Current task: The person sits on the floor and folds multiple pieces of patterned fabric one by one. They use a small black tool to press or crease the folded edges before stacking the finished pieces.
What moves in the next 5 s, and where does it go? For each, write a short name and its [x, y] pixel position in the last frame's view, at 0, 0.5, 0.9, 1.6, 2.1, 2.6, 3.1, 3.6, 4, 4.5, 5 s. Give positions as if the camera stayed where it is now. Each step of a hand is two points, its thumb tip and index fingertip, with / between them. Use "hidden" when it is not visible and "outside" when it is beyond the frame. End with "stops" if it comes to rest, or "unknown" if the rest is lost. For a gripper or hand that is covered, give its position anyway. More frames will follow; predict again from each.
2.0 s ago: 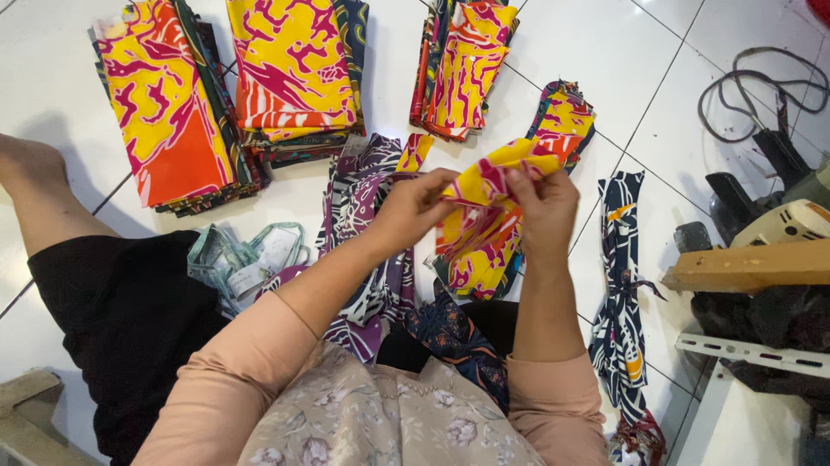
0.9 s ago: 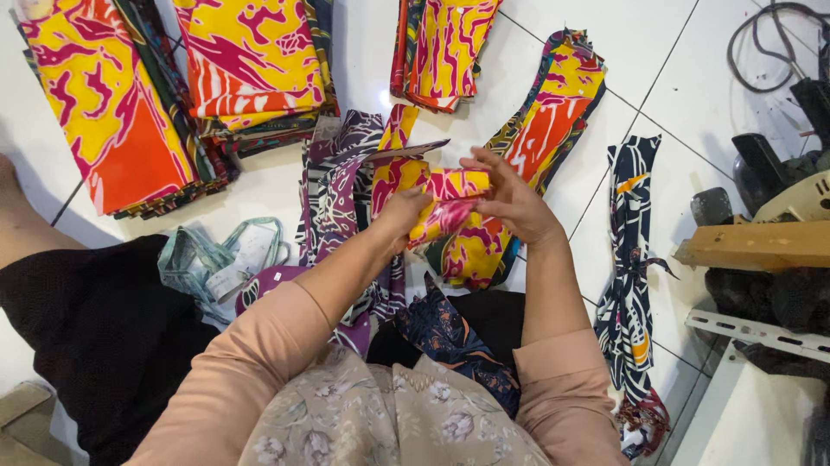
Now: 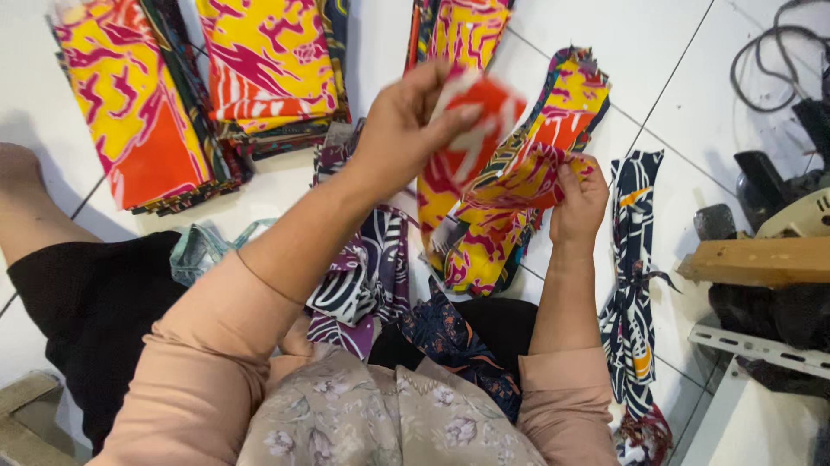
yellow and magenta fabric strips: [519, 181] [508, 205] [525, 208] [524, 191] [521, 194] [494, 184] stops
orange and yellow fabric strip: [460, 142] [537, 147] [541, 169] [555, 191] [529, 183] hidden hidden hidden hidden hidden hidden
purple and white fabric bundle: [363, 265] [363, 265] [363, 265] [363, 265] [363, 265] [347, 227] [330, 236] [345, 225] [279, 372] stops
purple patterned fabric piece: hidden hidden hidden hidden hidden hidden [355, 270] [356, 259] [328, 236] [332, 261] [335, 266]
left hand: [470, 119]/[471, 86] [529, 146]/[531, 75] [520, 166]/[556, 125] [533, 209]/[551, 135] [487, 232]/[486, 197] [365, 245]/[347, 202] [343, 262]/[337, 246] [343, 267]/[324, 235] [325, 243]/[300, 196] [313, 217]/[338, 208] [321, 262]/[332, 221]
right hand: [564, 165]/[568, 156] [538, 174]/[534, 159] [556, 180]/[544, 155] [547, 196]/[560, 186] [566, 137]/[570, 129] [414, 223]/[416, 209] [414, 136]/[385, 107] [365, 235]/[372, 227] [353, 219]/[340, 209] [337, 220]/[337, 199] [374, 227]/[350, 223]

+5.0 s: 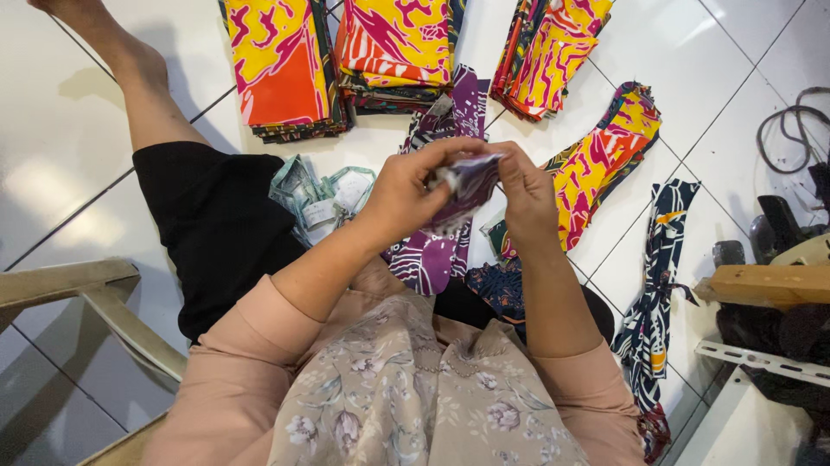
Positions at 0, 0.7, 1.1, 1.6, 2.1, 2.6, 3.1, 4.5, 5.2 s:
purple and white fabric bundle: [431, 239] [431, 239] [431, 239] [431, 135] [435, 150] [446, 150] [441, 142] [428, 163] [432, 180]
purple patterned fabric piece: [460, 188] [516, 200] [473, 195] [448, 184] hidden hidden hidden hidden hidden
left hand: [448, 182]/[475, 146] [488, 255]/[483, 220] [450, 225]/[444, 211] [447, 204]/[438, 189] [418, 216]/[398, 203] [424, 204]/[410, 165] [422, 203]/[405, 181] [390, 235]/[373, 209] [401, 208]/[395, 169]
right hand: [507, 157]/[476, 156] [561, 142]/[561, 146] [496, 147]/[495, 145] [454, 157]/[454, 143] [460, 160]/[484, 143] [450, 186]/[467, 170] [429, 204]/[448, 161] [447, 155]/[462, 129] [466, 150]/[487, 141]

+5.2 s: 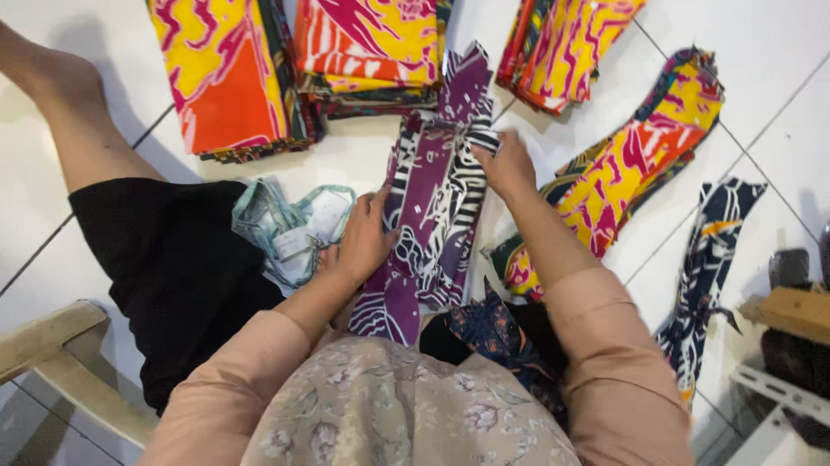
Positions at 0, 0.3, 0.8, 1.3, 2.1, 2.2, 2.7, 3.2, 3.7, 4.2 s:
purple and white fabric bundle: [428, 207] [441, 209] [453, 197] [453, 197] [453, 197] [453, 197] [437, 193] [433, 192] [429, 183] [514, 178]
bunch of navy floral fabric strips: [493, 337] [493, 337] [542, 369] [567, 383] [584, 391] [600, 404] [509, 348] stops
narrow dark fabric tie: hidden hidden hidden hidden hidden hidden [568, 195] [579, 225] [577, 220] [630, 244]
left hand: [395, 235]/[386, 191] [424, 256]/[422, 219] [526, 310]/[538, 294] [538, 329]/[535, 310] [530, 321]/[527, 316] [519, 321]/[516, 317] [418, 167]/[393, 134] [424, 187]/[408, 188] [419, 213]/[411, 192] [454, 188]/[455, 173]
right hand: [474, 155]/[500, 142] [460, 232]/[470, 213] [532, 318]/[538, 314] [565, 334]/[566, 330] [602, 419]/[606, 421] [657, 444]/[648, 436] [635, 201]/[657, 190] [428, 234]/[448, 195] [452, 207]/[463, 186] [510, 198]/[517, 172]

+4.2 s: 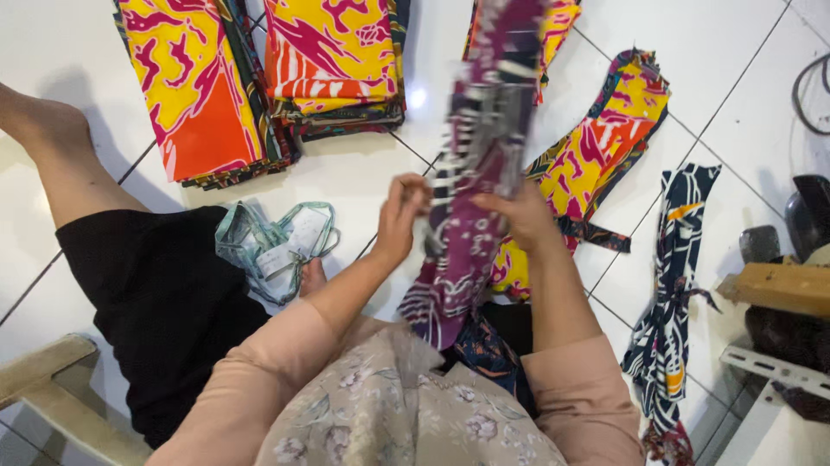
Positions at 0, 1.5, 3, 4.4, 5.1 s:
purple and white fabric bundle: [477, 181] [424, 211] [415, 216] [412, 210] [407, 208]
narrow dark fabric tie: [590, 233] [443, 178] [415, 219] [411, 212] [408, 203]
left hand: [423, 196]/[424, 182] [409, 178]/[414, 162] [388, 226]/[388, 221] [403, 220]/[400, 203] [403, 231]/[405, 194]
right hand: [476, 201]/[481, 175] [459, 199]/[473, 185] [437, 221]/[439, 217] [418, 229]/[416, 208] [414, 231]/[411, 224]

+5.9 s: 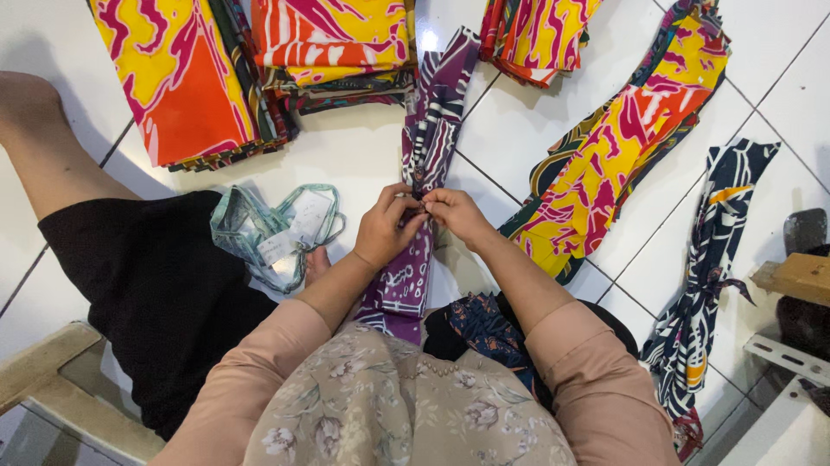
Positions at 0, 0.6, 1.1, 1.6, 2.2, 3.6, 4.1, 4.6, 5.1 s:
purple and white fabric bundle: [418, 194] [419, 190] [693, 137] [693, 261] [717, 231] stops
long folded yellow-orange fabric: [175, 78] [175, 78] [175, 78] [175, 78] [175, 78] [109, 7] [317, 147] [392, 185] [374, 249]
small folded yellow-pink fabric: [551, 35] [551, 35] [551, 35] [551, 35] [551, 35] [551, 35] [551, 35] outside [466, 62]
left hand: [421, 218]/[413, 206] [412, 207]/[397, 191] [418, 195]/[421, 166] [351, 213]/[350, 191] [265, 173]/[253, 153] [187, 114]/[182, 108] [361, 279]/[364, 262] [419, 274]/[420, 237] [360, 174]/[385, 170]
right hand: [428, 204]/[423, 207] [431, 191]/[447, 177] [719, 153]/[783, 113] [673, 278]/[745, 258] [690, 204]/[746, 173] [329, 182]/[324, 175] [343, 144]/[325, 103] [488, 50]/[500, 54] [460, 137]/[452, 116]

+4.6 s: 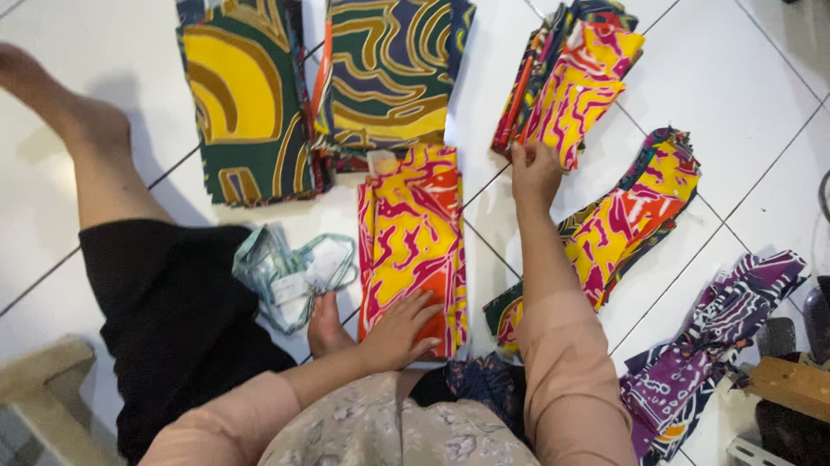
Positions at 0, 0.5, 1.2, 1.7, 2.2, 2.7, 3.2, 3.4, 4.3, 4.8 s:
yellow and magenta fabric strips: [599, 246] [599, 246] [599, 246] [587, 269] [581, 271] [606, 254] [478, 242] [417, 237] [420, 253] [420, 253]
bunch of navy floral fabric strips: [482, 384] [482, 384] [482, 384] [482, 384] [482, 384] [482, 384] [482, 384] [482, 384] [482, 384] [547, 419]
long folded yellow-orange fabric: [411, 252] [385, 312] [385, 312] [385, 312] [385, 312] [385, 312] [385, 312] [385, 312] hidden hidden
small folded yellow-pink fabric: [581, 93] [508, 164] [409, 243] [401, 246] [397, 246] [394, 254] [394, 254] hidden hidden hidden
left hand: [438, 342]/[441, 306] [394, 242]/[414, 240] [413, 249]/[415, 237] [384, 246]/[382, 228] [390, 260]/[371, 236] [419, 254]/[394, 215] [453, 185]/[431, 92] [400, 176]/[374, 120] [478, 338]/[488, 316] [534, 381]/[530, 368]
right hand: [512, 150]/[522, 154] [492, 220]/[487, 202] [630, 238]/[638, 235] [649, 226]/[648, 229] [604, 235]/[611, 229] [636, 223]/[646, 200] [495, 280]/[498, 218] [443, 262]/[449, 233] [501, 371]/[516, 357] [618, 451]/[610, 452]

